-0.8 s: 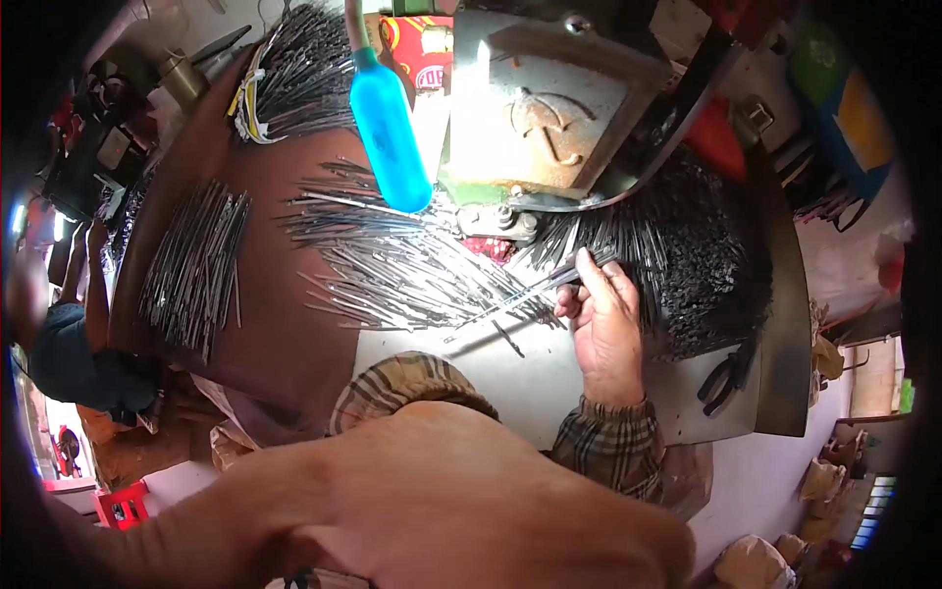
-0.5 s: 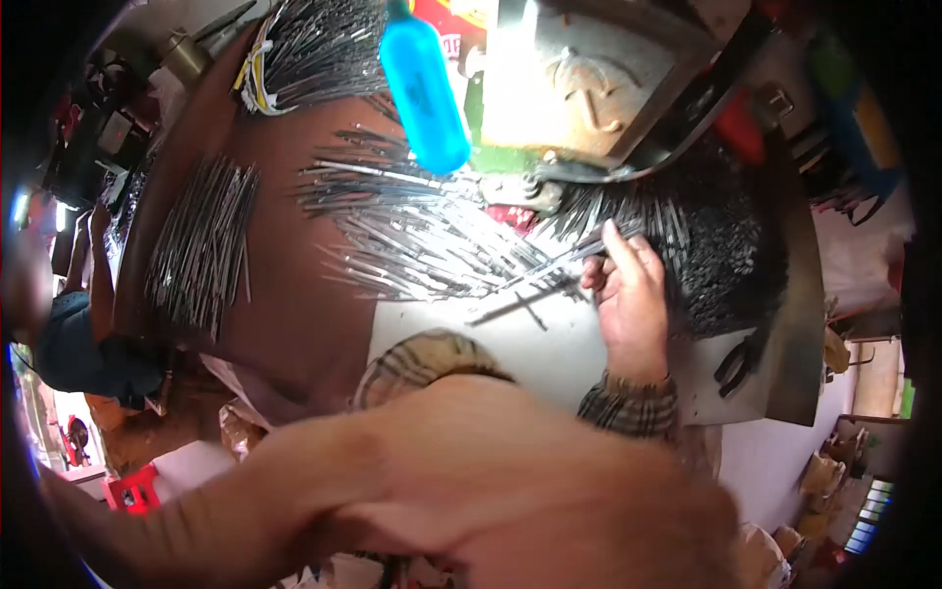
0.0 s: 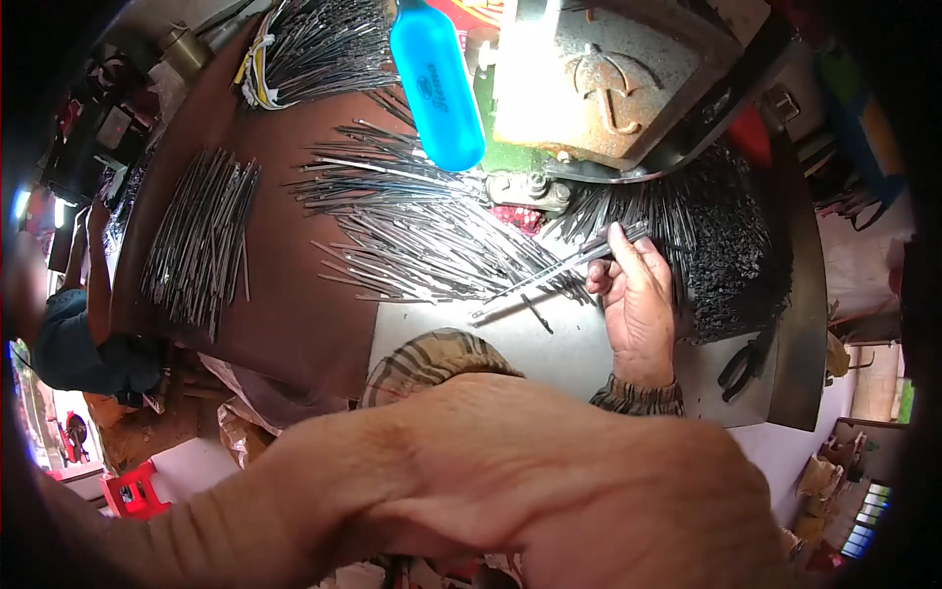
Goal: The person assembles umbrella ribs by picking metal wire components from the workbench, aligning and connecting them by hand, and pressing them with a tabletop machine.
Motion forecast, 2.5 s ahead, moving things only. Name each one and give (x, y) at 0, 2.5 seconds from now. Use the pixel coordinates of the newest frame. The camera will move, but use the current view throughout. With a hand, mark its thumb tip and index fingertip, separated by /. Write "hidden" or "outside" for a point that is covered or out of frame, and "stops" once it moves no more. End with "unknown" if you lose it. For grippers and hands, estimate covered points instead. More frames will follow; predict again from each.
thin metal umbrella rib: (556, 271) (595, 296)
left hand: (286, 277)/(310, 330) (317, 487)/(356, 455)
right hand: (616, 226)/(620, 240) (653, 304)/(640, 298)

